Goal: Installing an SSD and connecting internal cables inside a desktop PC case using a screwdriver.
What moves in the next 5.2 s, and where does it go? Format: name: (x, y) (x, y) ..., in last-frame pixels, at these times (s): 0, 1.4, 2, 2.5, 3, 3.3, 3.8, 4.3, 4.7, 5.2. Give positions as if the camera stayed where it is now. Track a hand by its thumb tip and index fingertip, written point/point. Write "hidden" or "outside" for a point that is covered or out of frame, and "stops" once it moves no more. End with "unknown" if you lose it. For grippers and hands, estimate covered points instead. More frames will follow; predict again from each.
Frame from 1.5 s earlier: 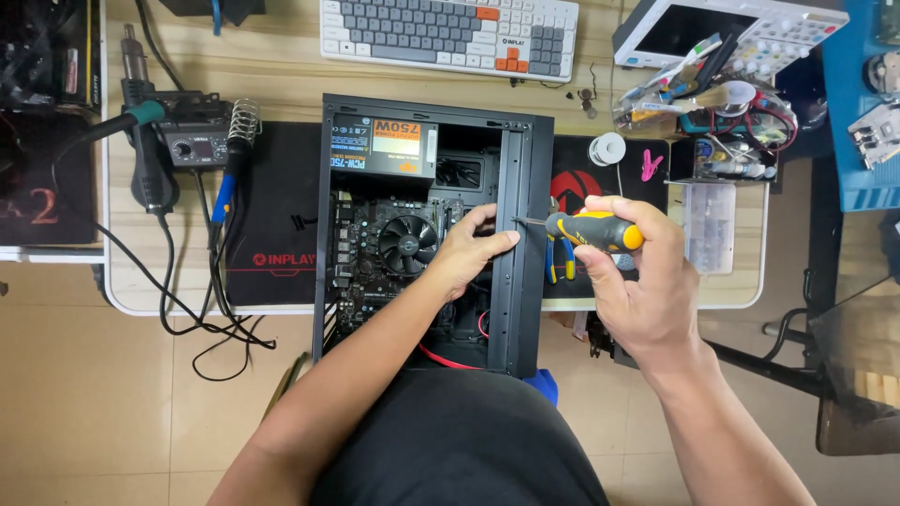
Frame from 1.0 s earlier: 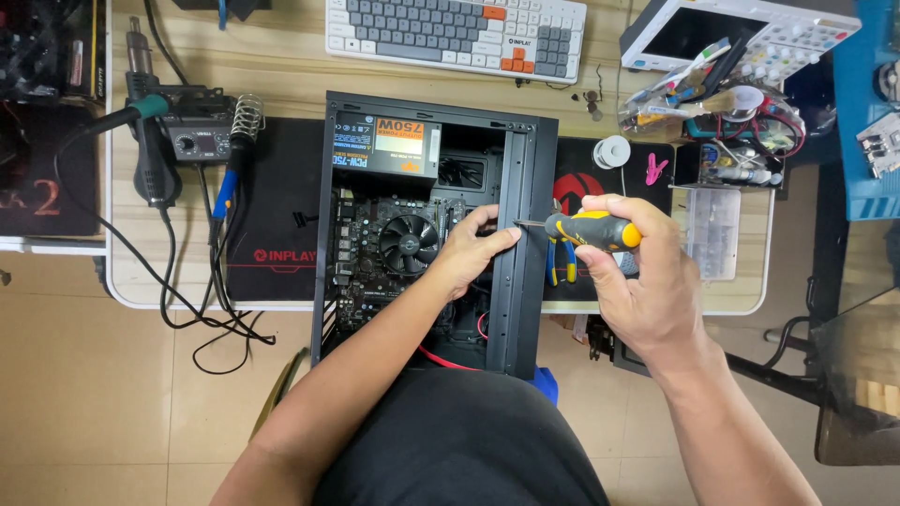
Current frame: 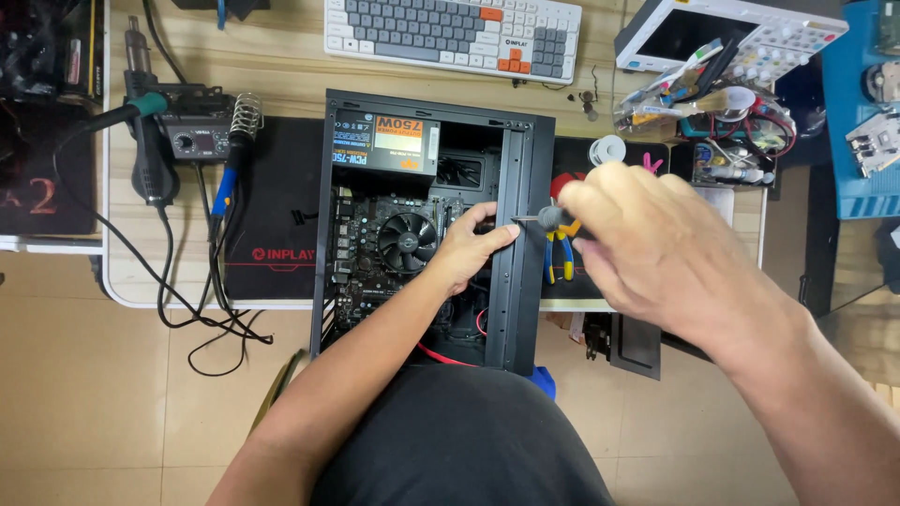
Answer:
yellow and black screwdriver: (555, 219) (557, 222) (571, 217) (626, 280) (591, 264) (590, 262) (585, 274) stops
red SATA cable: (447, 360) (447, 360) (447, 360) (447, 360) (447, 360) (460, 359) (461, 358) (458, 360) (466, 365) (472, 346)
left hand: (515, 228)/(503, 208) (515, 229)/(504, 209) (516, 228)/(509, 211) (508, 222)/(503, 228) (476, 277)/(480, 260) (483, 312)/(488, 302) (495, 311)/(511, 315) (472, 358)/(485, 358) (456, 357)/(458, 363) (441, 349)/(440, 341)
right hand: (577, 239)/(583, 206) (562, 240)/(593, 227) (590, 234)/(612, 220) (649, 316)/(655, 313) (585, 287)/(609, 285) (586, 286)/(612, 273) (574, 293)/(598, 273) (513, 341)/(512, 325) (481, 321)/(471, 319) (490, 318)/(497, 320)

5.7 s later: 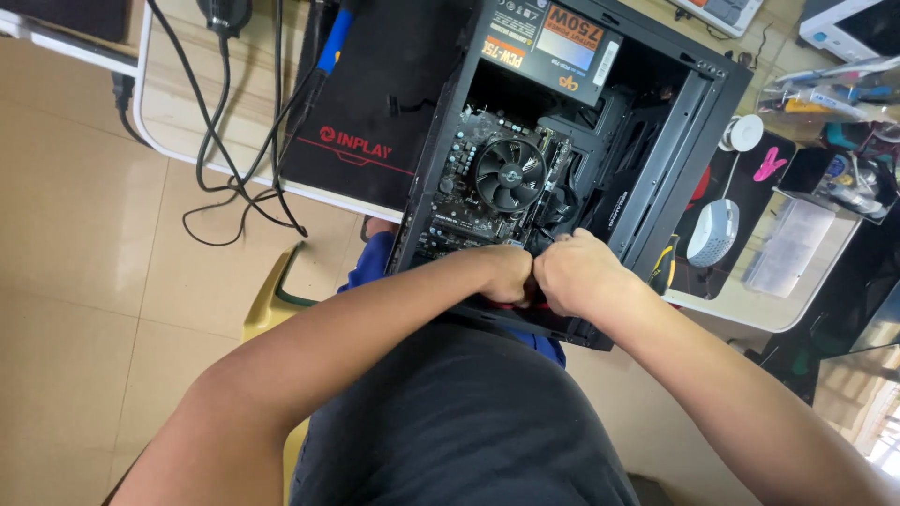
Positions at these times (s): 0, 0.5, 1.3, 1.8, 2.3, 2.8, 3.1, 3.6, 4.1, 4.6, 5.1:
black desktop PC case: (570, 171) (570, 171) (579, 168) (586, 171) (588, 132) (628, 74) (644, 60) (663, 108) (630, 90) (627, 95) (676, 110)
red SATA cable: (540, 305) (541, 307) (538, 308) (538, 308) (538, 308) (538, 308) (538, 308) (538, 308) (538, 308) (538, 308) (454, 144)
left hand: (526, 308)/(520, 293) (576, 290)/(582, 281) (477, 216)/(457, 162) (444, 220)/(447, 139) (545, 190)/(590, 92) (647, 133)/(745, 69) (619, 145)/(743, 109) (623, 229)/(689, 193) (532, 228)/(530, 221) (520, 198)/(521, 189) (511, 180)/(514, 170)
right hand: (556, 285)/(561, 281) (675, 259)/(681, 237) (579, 273)/(677, 243) (605, 257)/(670, 231) (597, 243)/(630, 229) (553, 206)/(569, 202) (524, 190)/(523, 200) (555, 216)/(553, 206) (594, 191)/(601, 166) (595, 251)/(597, 225) (827, 163)/(800, 121)

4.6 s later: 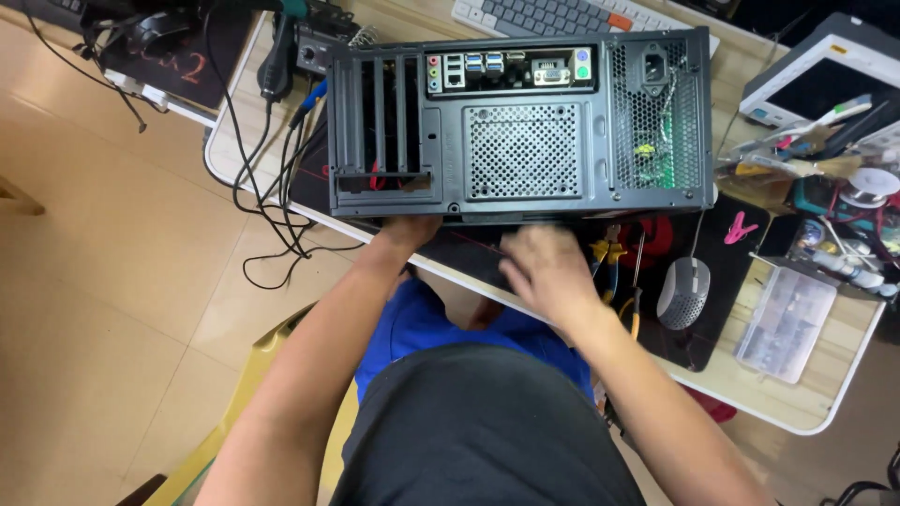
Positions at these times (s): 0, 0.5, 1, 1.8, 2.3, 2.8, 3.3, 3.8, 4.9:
black desktop PC case: (517, 129) (515, 119) (513, 88) (568, 115) (570, 108) (571, 110) (571, 107) (570, 106) (569, 119)
red SATA cable: (374, 174) (375, 154) (364, 133) (409, 124) (407, 126) (407, 136) (405, 135) (404, 133) (407, 124)
left hand: (456, 223)/(462, 218) (454, 211)/(463, 206) (444, 194)/(454, 185) (472, 207)/(474, 209) (473, 204)/(470, 213) (462, 217)/(462, 212) (449, 220)/(448, 222) (460, 212)/(459, 220) (462, 209)/(454, 213)
right hand: (506, 265)/(507, 240) (610, 145)/(558, 102) (606, 60)/(555, 1) (672, 91)/(638, 28) (661, 78)/(640, 31) (664, 70)/(638, 33) (662, 60)/(638, 30) (661, 62)/(637, 28) (658, 67)/(636, 34)

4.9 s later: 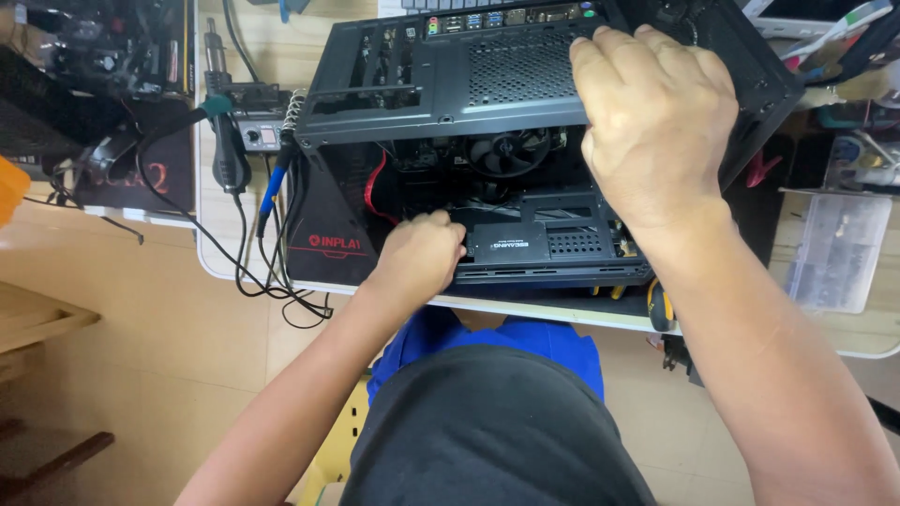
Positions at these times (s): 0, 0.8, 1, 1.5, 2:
black desktop PC case: (534, 141) (552, 133) (541, 139) (520, 152) (533, 150)
red SATA cable: (370, 193) (384, 226) stops
left hand: (456, 247)/(450, 252) (445, 269)/(432, 271) (404, 183)/(413, 55) (356, 108)/(404, 70) (358, 106)/(397, 77)
right hand: (616, 72)/(578, 45) (607, 62)/(589, 56) (618, 72)/(588, 58) (604, 126)/(592, 69) (580, 265)/(556, 258)

